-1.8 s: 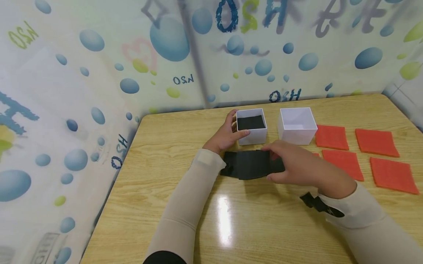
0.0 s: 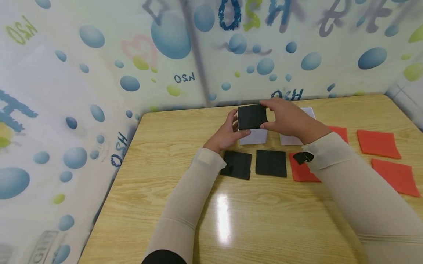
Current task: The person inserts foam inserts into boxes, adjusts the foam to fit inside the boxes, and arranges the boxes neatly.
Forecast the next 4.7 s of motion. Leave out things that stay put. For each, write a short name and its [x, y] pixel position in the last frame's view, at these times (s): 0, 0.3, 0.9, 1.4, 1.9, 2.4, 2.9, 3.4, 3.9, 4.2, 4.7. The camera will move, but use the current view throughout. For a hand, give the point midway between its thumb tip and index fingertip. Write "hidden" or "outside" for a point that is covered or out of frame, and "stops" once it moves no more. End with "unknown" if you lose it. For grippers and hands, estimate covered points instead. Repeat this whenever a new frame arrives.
right hand: [257, 115] [257, 116] [256, 118] [248, 133] [247, 136] [247, 136] [246, 135] [244, 134] stops

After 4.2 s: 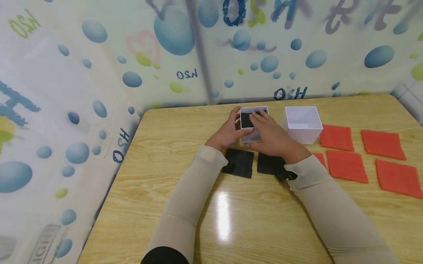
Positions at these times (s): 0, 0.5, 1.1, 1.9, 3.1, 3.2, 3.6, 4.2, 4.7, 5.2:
black foam pad: [239, 163] [239, 163] [239, 163] [237, 163] [247, 160] [247, 159] [252, 153] [257, 133] [257, 115] [256, 116]
right hand: [245, 130] [244, 132] [241, 164] [243, 169] [252, 164] [254, 163] [255, 151] [263, 133] [264, 117] [261, 116]

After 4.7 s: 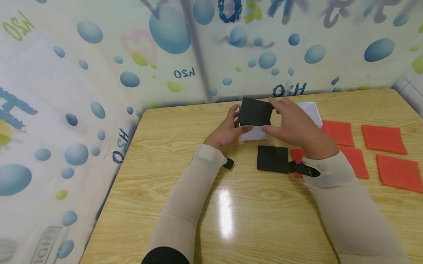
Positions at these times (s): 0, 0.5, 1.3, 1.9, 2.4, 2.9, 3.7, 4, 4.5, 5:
right hand: [262, 114] [260, 113] [251, 120] [240, 132] [244, 132] [247, 132] [249, 133] [249, 134] [248, 132] [256, 127]

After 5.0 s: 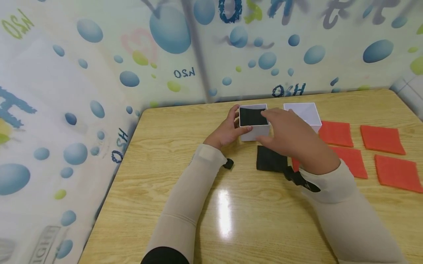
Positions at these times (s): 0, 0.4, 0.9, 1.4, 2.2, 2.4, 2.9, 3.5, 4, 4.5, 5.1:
black foam pad: [272, 160] [272, 160] [272, 160] [268, 158] [268, 155] [268, 151] [268, 139] [264, 124] [256, 117] stops
right hand: [256, 127] [263, 141] [271, 159] [273, 167] [273, 162] [271, 155] [269, 139] [265, 125] [260, 120] [258, 118] [260, 116]

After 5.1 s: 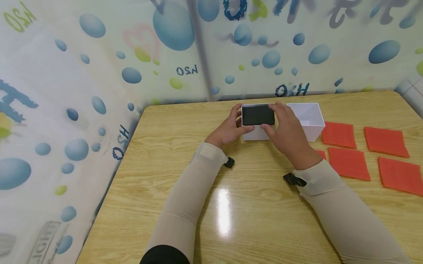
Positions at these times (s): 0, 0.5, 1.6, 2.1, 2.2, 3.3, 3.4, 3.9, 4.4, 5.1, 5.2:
left hand: [245, 114] [245, 114] [245, 114] [246, 114] [245, 114] [245, 114] [245, 114] [245, 114] [244, 114] [265, 93] [277, 92]
right hand: [262, 116] [261, 117] [250, 134] [246, 129] [246, 130] [246, 131] [246, 130] [246, 127] [271, 137] [314, 143] [318, 142]

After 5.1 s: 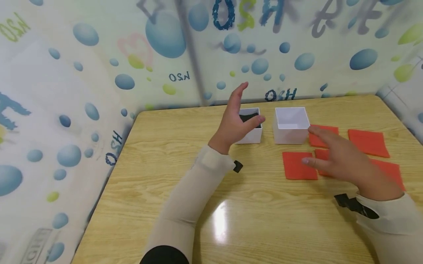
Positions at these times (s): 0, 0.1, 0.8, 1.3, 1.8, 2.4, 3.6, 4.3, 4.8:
red foam pad: [299, 166] [299, 166] [299, 166] [299, 166] [299, 166] [299, 166] [300, 163] [302, 161] [306, 156]
left hand: [253, 98] [264, 98] [297, 108] [289, 113] [284, 116] stops
right hand: [301, 145] [305, 144] [306, 154] [305, 160] [304, 165] [303, 167] [305, 169] [306, 165] [312, 156]

